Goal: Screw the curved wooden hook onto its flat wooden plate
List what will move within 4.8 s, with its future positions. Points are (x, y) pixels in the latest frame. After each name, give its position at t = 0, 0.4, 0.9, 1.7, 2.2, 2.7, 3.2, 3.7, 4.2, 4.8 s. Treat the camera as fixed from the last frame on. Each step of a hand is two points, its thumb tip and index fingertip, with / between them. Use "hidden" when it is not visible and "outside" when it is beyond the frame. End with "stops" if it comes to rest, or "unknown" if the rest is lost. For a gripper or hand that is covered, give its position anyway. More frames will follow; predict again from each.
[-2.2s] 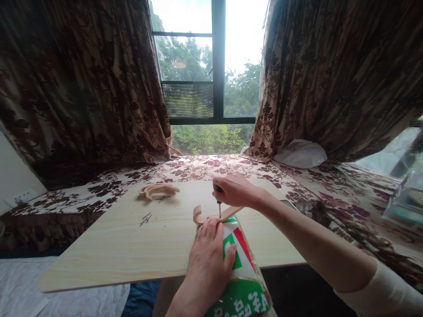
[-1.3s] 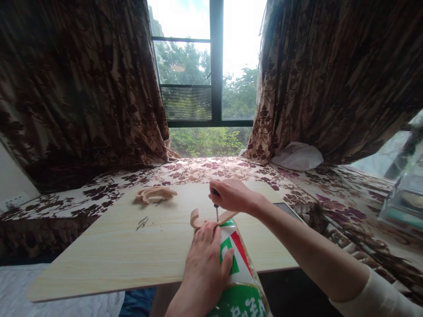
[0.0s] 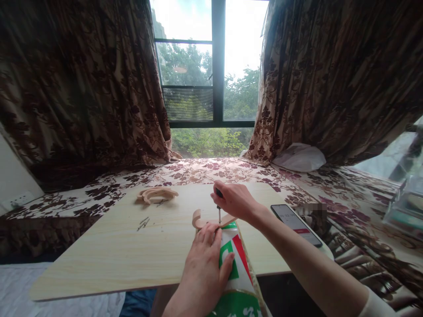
left hand: (230, 252)/(224, 231) (229, 252)/(223, 230) (229, 252)/(224, 231) (230, 256)/(223, 233) (231, 263)/(224, 237) stops
right hand: (213, 194)/(216, 194) (212, 196)/(217, 195) (214, 196)/(217, 197) (211, 201)/(215, 199) (217, 203)/(217, 199) (218, 205)/(216, 202) (214, 203)/(215, 199) (215, 200)/(219, 199) (214, 201)/(217, 200) (214, 204)/(215, 202)

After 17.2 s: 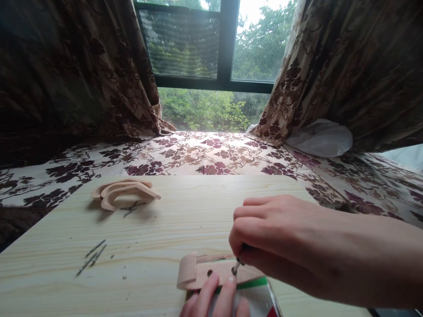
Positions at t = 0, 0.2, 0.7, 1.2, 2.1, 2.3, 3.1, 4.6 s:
small black-handled screwdriver: (241, 258) (239, 247) (243, 244) (240, 257) (242, 280) (246, 279) (247, 315) (251, 286)
curved wooden hook: hidden hidden hidden (227, 271) (225, 311) outside outside outside
right hand: (256, 252)/(262, 269) (237, 238)/(254, 250) (238, 229)/(257, 241) (236, 241)/(247, 249) (238, 259)/(233, 251) (243, 258)/(244, 254) (239, 287)/(243, 288) (245, 275)/(237, 259)

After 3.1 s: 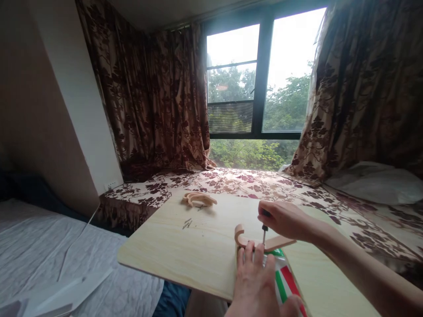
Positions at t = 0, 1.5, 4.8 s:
small black-handled screwdriver: (265, 226) (267, 217) (304, 237)
curved wooden hook: (259, 246) (261, 240) (268, 246)
left hand: (295, 303)/(273, 256) (291, 285)/(276, 254) unknown
right hand: (261, 215)/(264, 219) (263, 209)/(262, 211) (308, 253)/(288, 234)

